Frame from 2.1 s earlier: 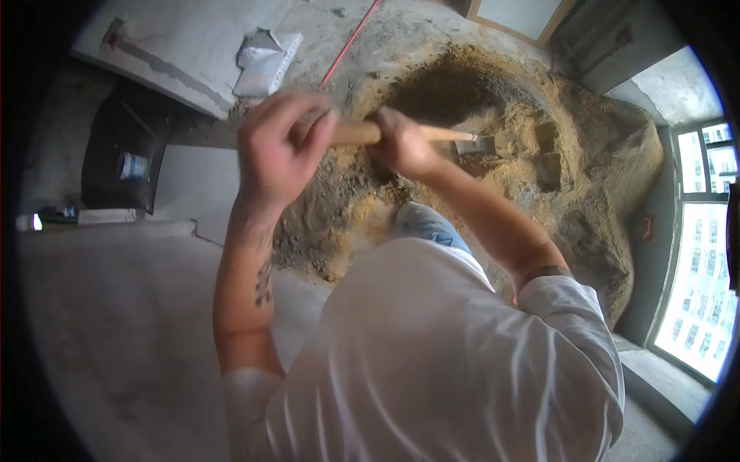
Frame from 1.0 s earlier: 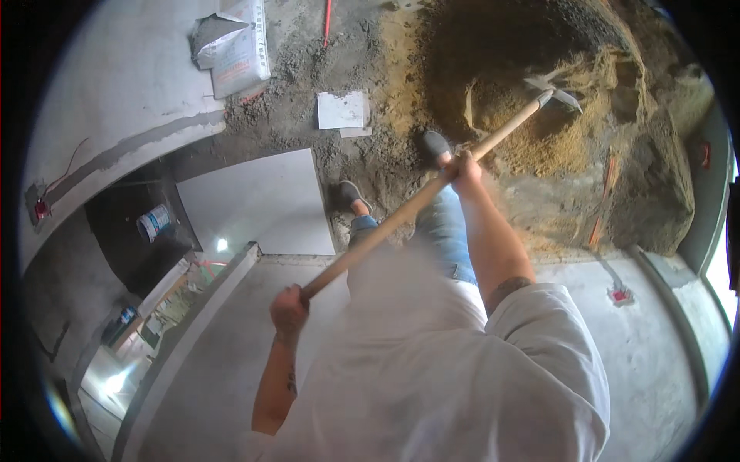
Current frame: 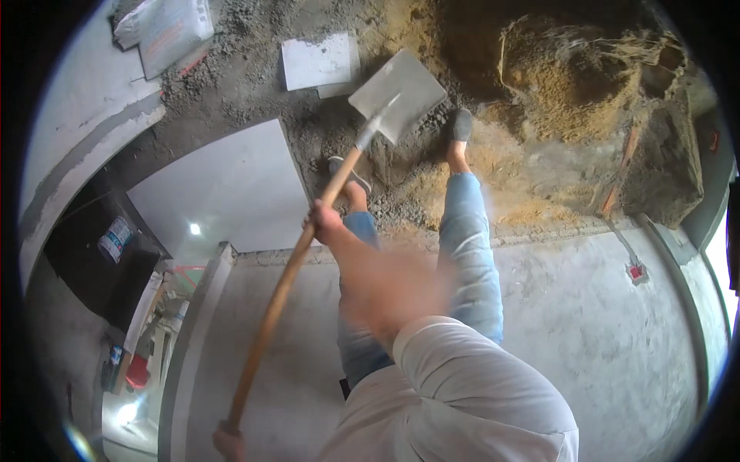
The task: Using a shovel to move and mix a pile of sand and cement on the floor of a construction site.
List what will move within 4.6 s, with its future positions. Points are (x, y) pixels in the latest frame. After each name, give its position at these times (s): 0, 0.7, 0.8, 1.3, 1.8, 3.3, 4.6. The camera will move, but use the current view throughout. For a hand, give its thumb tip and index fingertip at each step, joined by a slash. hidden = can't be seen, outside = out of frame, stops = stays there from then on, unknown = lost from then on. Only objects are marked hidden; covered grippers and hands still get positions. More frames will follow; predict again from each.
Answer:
long wooden-handled shovel: (328, 199) (511, 160) (563, 160) (559, 175) (344, 208) (514, 201) (553, 200)
left hand: (234, 430)/(229, 427) (312, 362)/(309, 355) (337, 347)/(335, 336) (327, 276)/(321, 266) (227, 421)/(223, 416) (304, 293)/(298, 290) (342, 339)/(338, 330)
right hand: (313, 199)/(312, 206) (500, 147)/(497, 154) (546, 150)/(543, 157) (608, 144)/(603, 148) (318, 221)/(317, 224) (525, 172)/(522, 174) (529, 185)/(526, 191)

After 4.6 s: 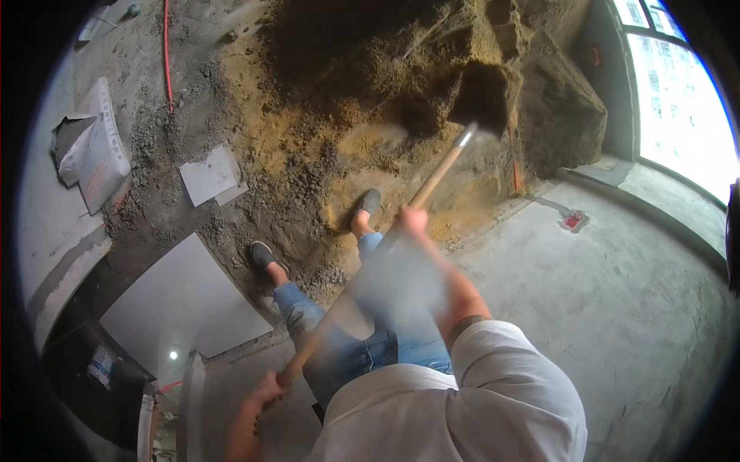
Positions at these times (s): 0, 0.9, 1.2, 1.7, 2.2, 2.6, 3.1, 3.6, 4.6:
long wooden-handled shovel: (414, 208) (270, 275) (287, 255) (381, 226) (348, 249) (294, 281) (385, 237) (422, 203) (404, 295)
left hand: (287, 394)/(283, 388) outside (238, 426)/(238, 426) (278, 385)/(276, 375) (241, 403)/(234, 399) outside (287, 423)/(282, 421) (292, 408)/(276, 388) (202, 442)/(201, 447)
right hand: (394, 207)/(394, 214) (257, 291)/(257, 295) (286, 228)/(285, 234) (391, 191)/(391, 197) (344, 231)/(341, 235) (283, 290)/(282, 296) (377, 241)/(375, 244) (416, 173)/(413, 180) (473, 195)/(470, 194)

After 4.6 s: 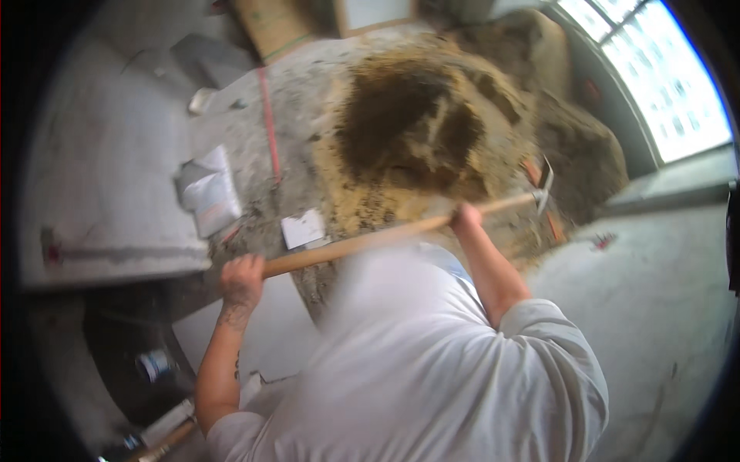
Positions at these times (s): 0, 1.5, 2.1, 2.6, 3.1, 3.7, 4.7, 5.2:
long wooden-handled shovel: (399, 233) (521, 179) (404, 247) (441, 213) (485, 221) (556, 162) (411, 264) (441, 251)
left hand: (260, 268)/(258, 265) (390, 250)/(385, 245) (263, 442)/(251, 440) (416, 334)/(416, 339) (506, 378)/(506, 378) (493, 206)/(489, 198) (332, 409)/(333, 421) (411, 382)/(407, 380)
right hand: (463, 204)/(463, 205) (577, 140)/(574, 145) (404, 233)/(402, 236) (440, 198)/(439, 201) (478, 199)/(480, 200) (593, 134)/(591, 136) (415, 243)/(417, 244) (439, 232)/(439, 235)

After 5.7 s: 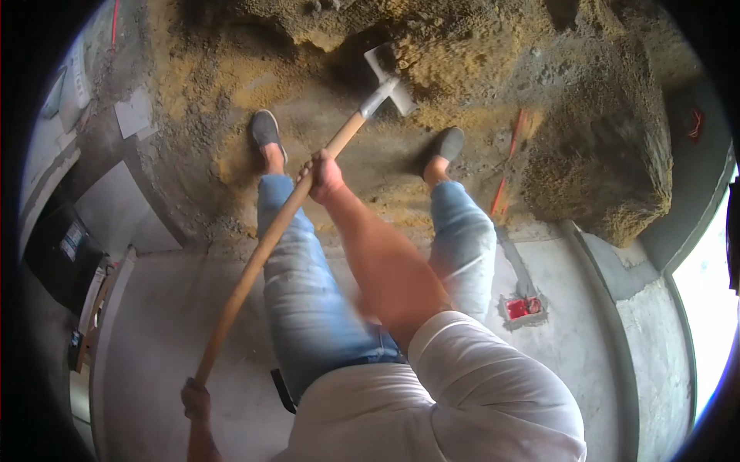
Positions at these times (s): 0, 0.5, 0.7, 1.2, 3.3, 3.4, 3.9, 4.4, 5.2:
long wooden-handled shovel: (294, 202) (541, 177) (559, 224) (309, 194) (255, 212) (255, 203) (326, 182) (507, 158) (346, 186)
left hand: (193, 380)/(195, 386) (312, 201)/(309, 187) (354, 200)/(353, 189) (130, 329)/(127, 333) (151, 407)/(151, 408) (161, 401)/(162, 403) (216, 350)/(216, 351) (258, 245)/(252, 229) (161, 312)/(157, 311)
right hand: (318, 150)/(315, 156) (642, 167)/(636, 164) (668, 242)/(664, 245) (313, 172)/(309, 176) (233, 216)/(232, 221) (248, 205)/(247, 210) (350, 132)/(348, 138) (583, 125)/(576, 124) (374, 157)/(367, 160)

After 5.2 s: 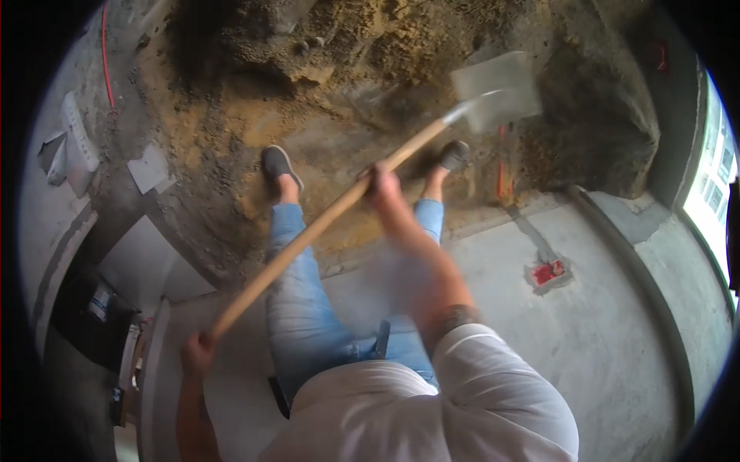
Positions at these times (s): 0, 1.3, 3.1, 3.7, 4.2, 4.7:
long wooden-handled shovel: (358, 191) (449, 185) (82, 242) (197, 209) (246, 214) (171, 247)
left hand: (209, 340)/(205, 340) (245, 315)/(239, 312) outside outside (215, 410)/(217, 413) (233, 460)/(233, 459)
right hand: (376, 161)/(371, 165) (457, 159)/(453, 161) (79, 193)/(80, 207) (188, 146)/(190, 150) (269, 135)/(263, 145) (157, 246)/(158, 253)

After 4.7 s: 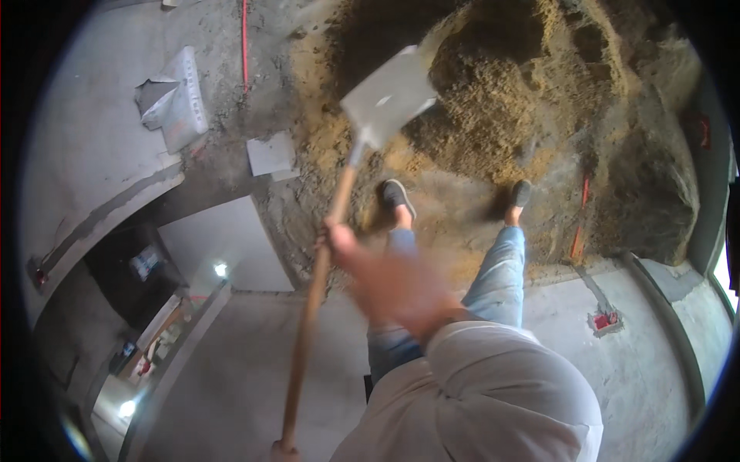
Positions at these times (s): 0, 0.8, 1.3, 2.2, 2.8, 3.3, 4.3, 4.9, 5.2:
long wooden-handled shovel: (332, 226) (375, 179) (417, 222) (303, 251) (301, 178) (401, 217) (334, 253) (386, 229) (418, 232)
left hand: (286, 449)/(286, 447) outside (325, 434)/(320, 437) (255, 453)/(256, 450) (208, 432)/(199, 426) (322, 412)/(320, 412) (249, 436)/(253, 437) (275, 422)/(274, 423) (309, 418)/(315, 421)
right hand: (324, 219)/(321, 226) (370, 147)/(367, 152) (433, 174)/(432, 179) (292, 250)/(293, 255) (317, 133)/(314, 139) (413, 179)/(412, 185) (317, 251)/(317, 256) (407, 188)/(404, 195) (432, 201)/(429, 208)

